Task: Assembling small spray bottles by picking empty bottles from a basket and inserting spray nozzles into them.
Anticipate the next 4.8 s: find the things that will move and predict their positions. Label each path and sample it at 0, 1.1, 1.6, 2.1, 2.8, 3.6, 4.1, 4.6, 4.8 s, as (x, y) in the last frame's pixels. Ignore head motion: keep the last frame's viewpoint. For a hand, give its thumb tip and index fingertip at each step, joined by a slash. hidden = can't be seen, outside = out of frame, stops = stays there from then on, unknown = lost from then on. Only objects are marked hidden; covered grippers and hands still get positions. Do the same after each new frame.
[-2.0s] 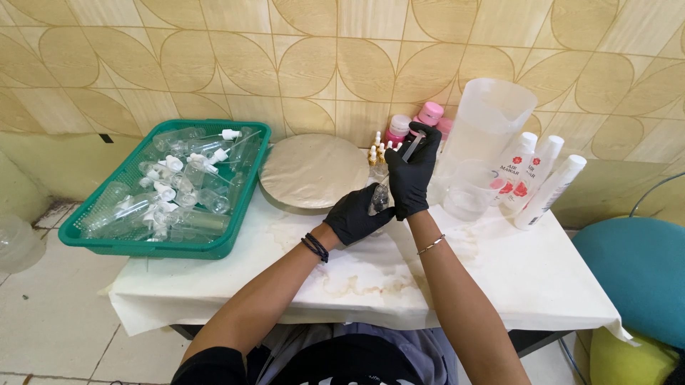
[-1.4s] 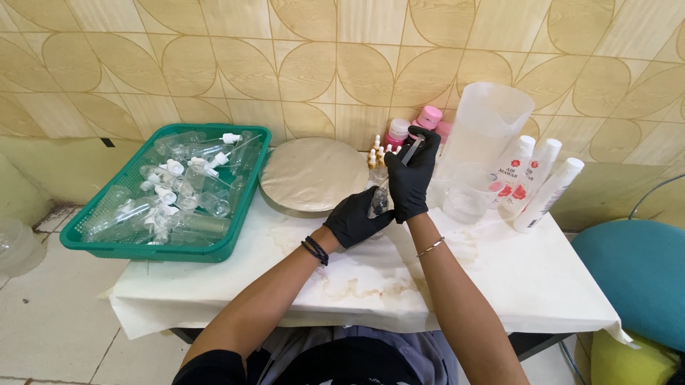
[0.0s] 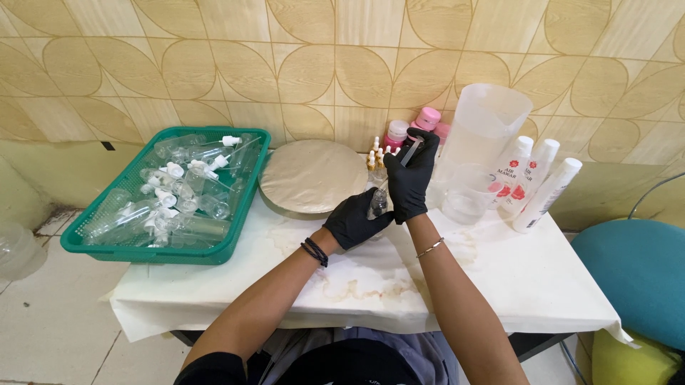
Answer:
right hand: (388, 152)/(418, 130) (386, 153)/(415, 131) (383, 153)/(413, 131) (385, 151)/(413, 129) (384, 152)/(413, 130) (376, 153)/(405, 123) (381, 153)/(407, 130) stops

